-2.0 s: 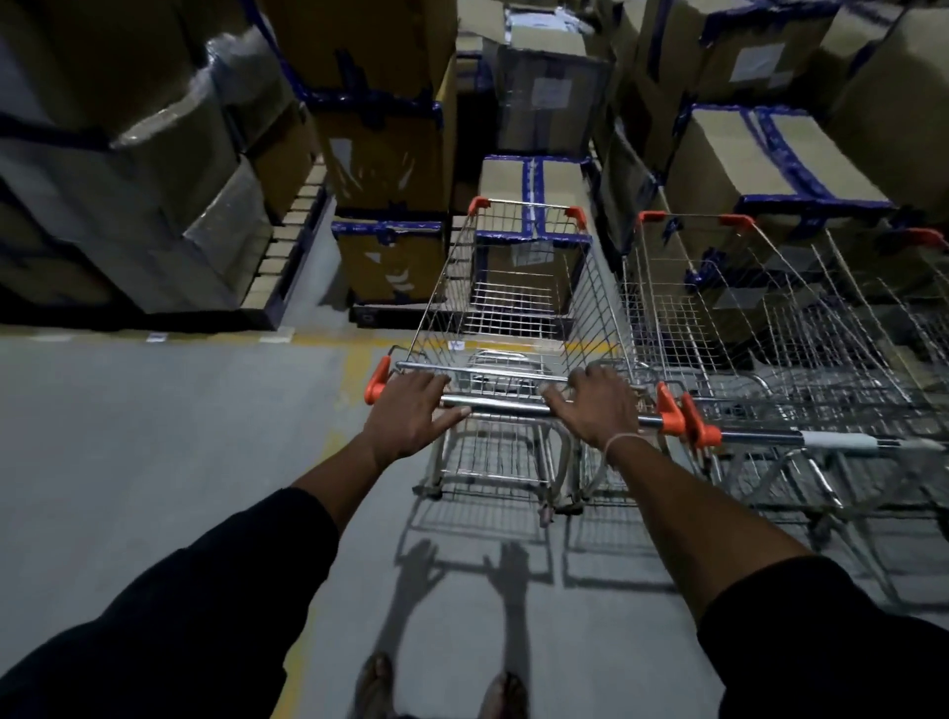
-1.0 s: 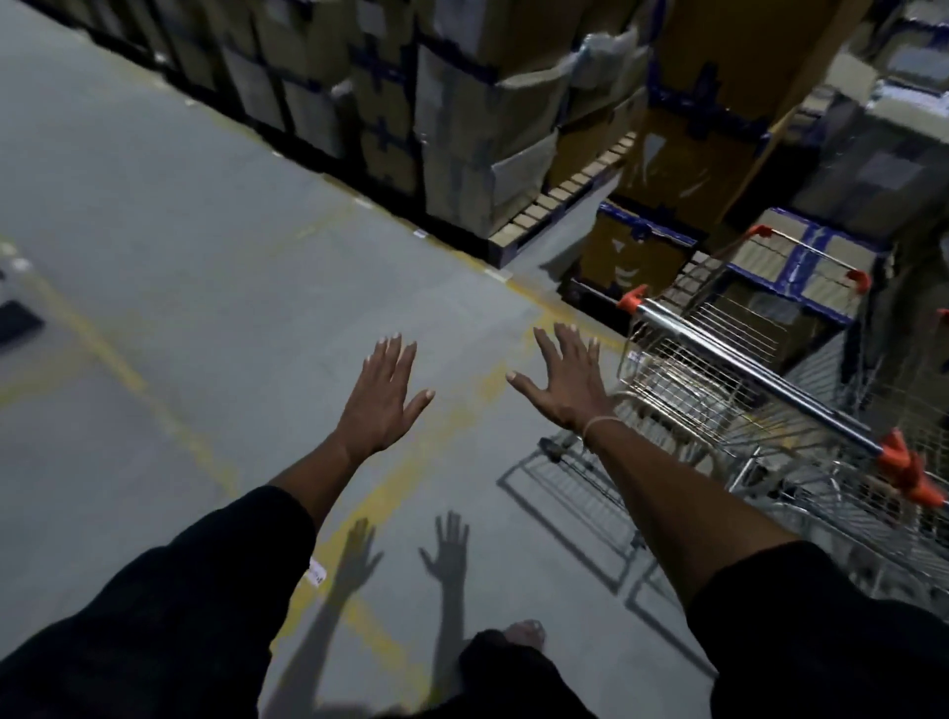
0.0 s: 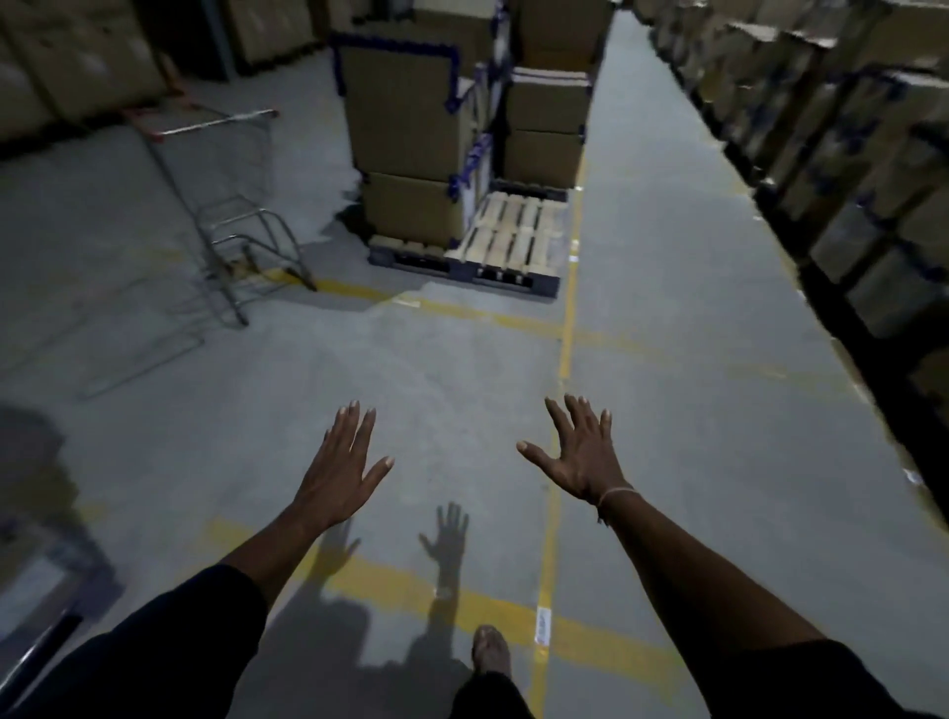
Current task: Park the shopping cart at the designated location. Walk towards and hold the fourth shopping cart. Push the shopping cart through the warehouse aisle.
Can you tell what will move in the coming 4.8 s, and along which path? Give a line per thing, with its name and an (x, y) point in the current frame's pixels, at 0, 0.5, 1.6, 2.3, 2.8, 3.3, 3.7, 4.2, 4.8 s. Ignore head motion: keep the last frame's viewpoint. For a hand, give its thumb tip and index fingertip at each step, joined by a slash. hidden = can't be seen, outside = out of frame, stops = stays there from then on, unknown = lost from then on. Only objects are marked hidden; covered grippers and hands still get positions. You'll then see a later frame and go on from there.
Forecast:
wire shopping cart with orange corners: (222, 193) (222, 193) (222, 193) (222, 193) (183, 95) (181, 98) (189, 99) (205, 113) (230, 116)
left hand: (390, 456)/(367, 413) (331, 344)/(300, 316) (223, 185)/(208, 176) (213, 120)/(199, 123) (205, 121)/(195, 130) (202, 116)/(187, 139) (202, 124)/(185, 146) (194, 141)/(177, 159) (206, 152)/(194, 163)
right hand: (525, 441)/(549, 397) (421, 309)/(433, 282) (272, 163)/(292, 160) (239, 109)/(251, 107) (214, 105)/(233, 115) (213, 114)/(244, 127) (212, 116)/(243, 128) (211, 135)/(244, 154) (220, 146)/(227, 150)

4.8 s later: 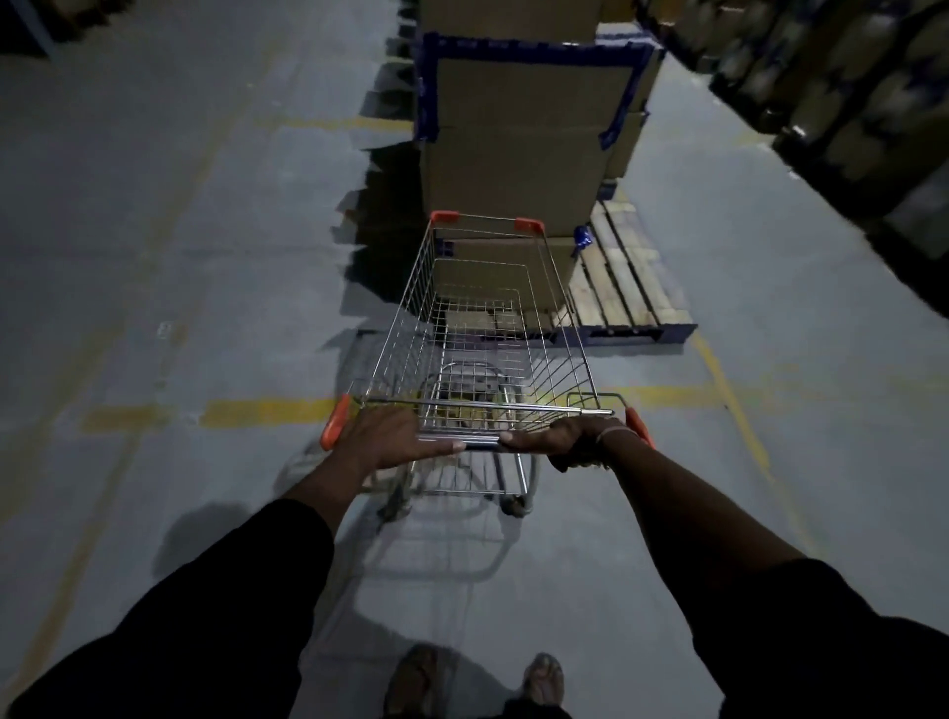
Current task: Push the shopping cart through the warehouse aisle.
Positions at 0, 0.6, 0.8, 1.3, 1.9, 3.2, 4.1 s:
wire shopping cart with orange corners: (482, 344) (605, 385) (653, 412) (786, 509) outside outside outside
left hand: (462, 446)/(402, 451) (542, 477)/(488, 455) (580, 498)/(523, 463) (707, 577)/(644, 513) (938, 693)/(854, 601) outside outside
right hand: (508, 436)/(551, 456) (579, 489)/(624, 541) (618, 521)/(667, 583) (760, 622)/(799, 711) outside outside outside

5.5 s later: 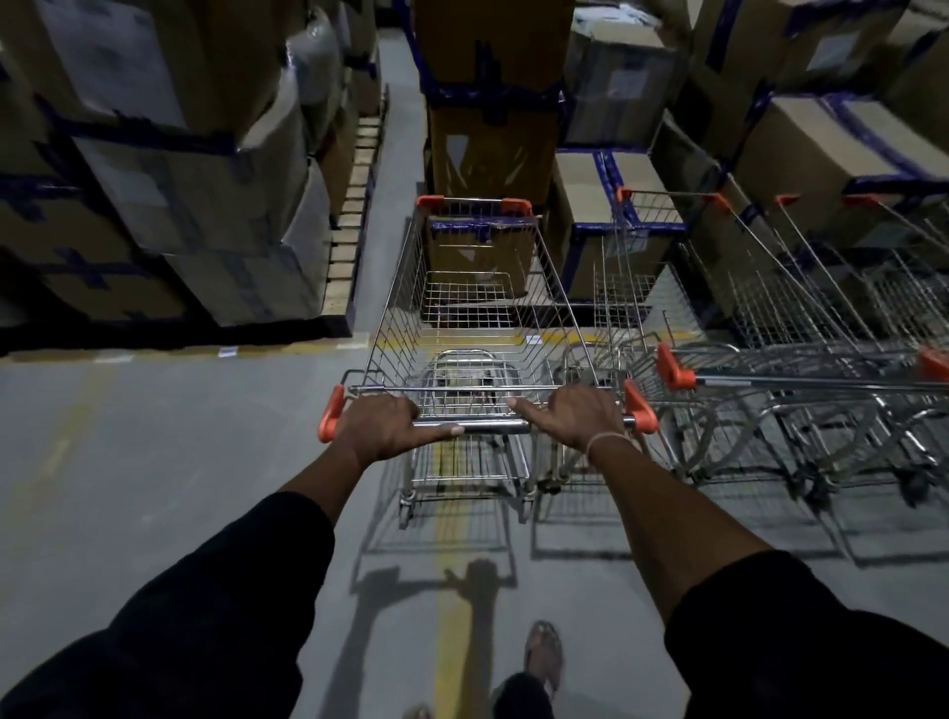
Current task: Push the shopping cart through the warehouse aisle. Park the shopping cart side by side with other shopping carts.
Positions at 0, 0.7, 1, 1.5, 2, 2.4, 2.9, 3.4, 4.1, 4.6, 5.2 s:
wire shopping cart with orange corners: (474, 323) (495, 276) (492, 278) (489, 288) (526, 291) (566, 301) (550, 307) (576, 313) (349, 297) stops
wire shopping cart with orange corners: (875, 304) (875, 304) (875, 304) (875, 304) (875, 304) (875, 304) (875, 304) (875, 304) outside outside outside
left hand: (456, 428)/(398, 441) (479, 373)/(422, 389) (475, 376)/(421, 394) (497, 374)/(452, 387) (660, 372)/(627, 346) (705, 388)/(644, 340) (684, 391)/(641, 356) (739, 405)/(683, 368) outside/(943, 379) outside outside
right hand: (514, 397)/(560, 429) (532, 341)/(570, 375) (533, 346)/(573, 376) (533, 351)/(577, 393) (675, 339)/(699, 349) (688, 374)/(680, 368) (700, 375)/(671, 363) (746, 389)/(737, 368) outside outside outside

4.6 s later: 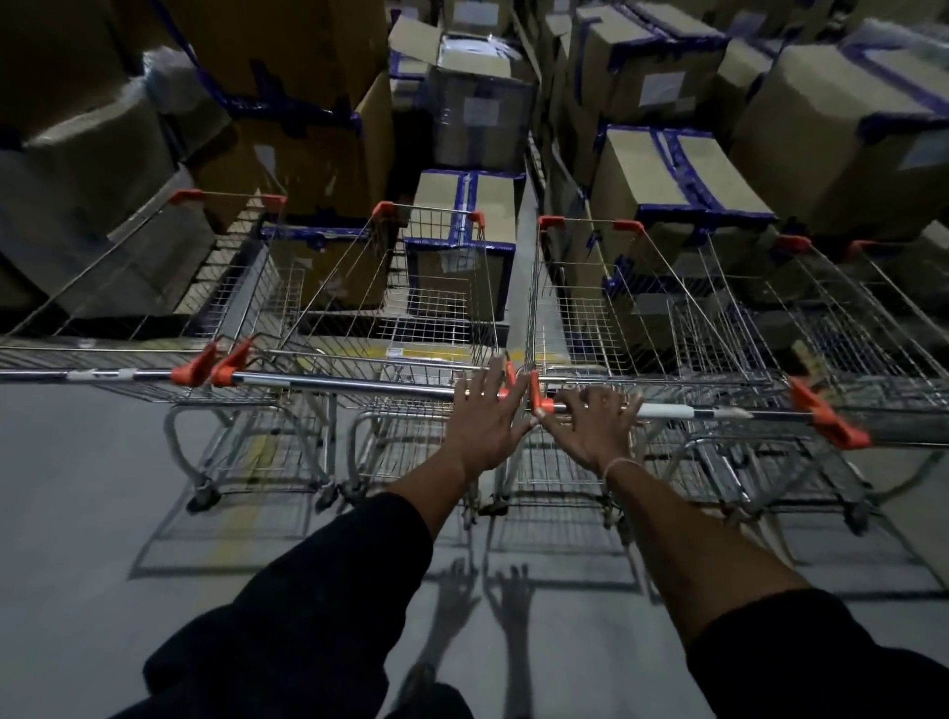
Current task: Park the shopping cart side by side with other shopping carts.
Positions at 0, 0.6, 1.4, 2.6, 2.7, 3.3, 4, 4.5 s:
wire shopping cart with orange corners: (615, 326) (611, 323) (599, 319) (591, 321) (588, 320) (592, 316) stops
wire shopping cart with orange corners: (875, 341) (875, 341) (875, 341) (786, 342) (784, 342) (780, 333) stops
left hand: (535, 413)/(523, 367) (519, 413)/(529, 368) (622, 421)/(608, 382) (827, 429)/(811, 389) (826, 424)/(814, 386) (819, 419)/(817, 382) (805, 424)/(814, 386) (848, 434)/(839, 387)
right hand: (539, 411)/(554, 406) (537, 402)/(555, 402) (641, 421)/(660, 395) (841, 437)/(823, 419) (839, 434)/(820, 417) (822, 423)/(814, 406) (822, 425)/(814, 403) (848, 437)/(842, 403)

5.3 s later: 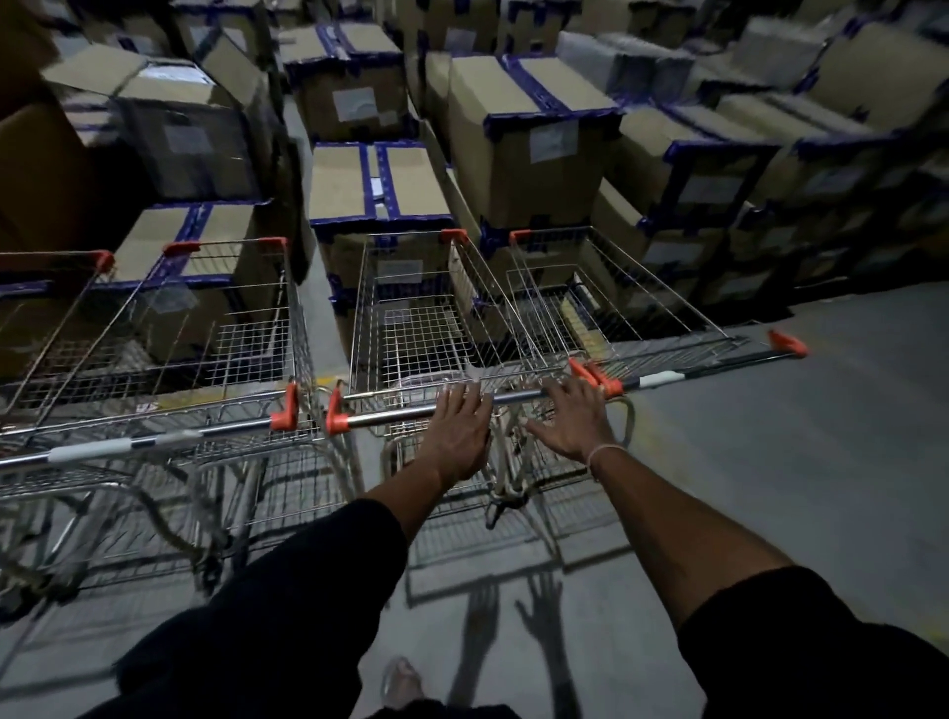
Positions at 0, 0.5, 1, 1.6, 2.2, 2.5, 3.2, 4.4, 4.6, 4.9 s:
wire shopping cart with orange corners: (430, 334) (445, 323) (471, 321) (477, 327) (442, 340) (410, 333) (377, 332) (365, 335) stops
left hand: (493, 425)/(487, 387) (529, 413)/(525, 383) (557, 396)/(568, 373) (545, 405)/(546, 377) (416, 424)/(406, 396) (301, 419)/(285, 388) (275, 424)/(281, 397) stops
right hand: (520, 417)/(541, 383) (590, 378)/(593, 363) (593, 362)/(588, 355) (592, 365)/(600, 361) (433, 409)/(448, 387) (309, 422)/(316, 387) (278, 426)/(308, 390) (272, 439)/(280, 401) (270, 439)/(279, 401) (262, 441)/(277, 400)

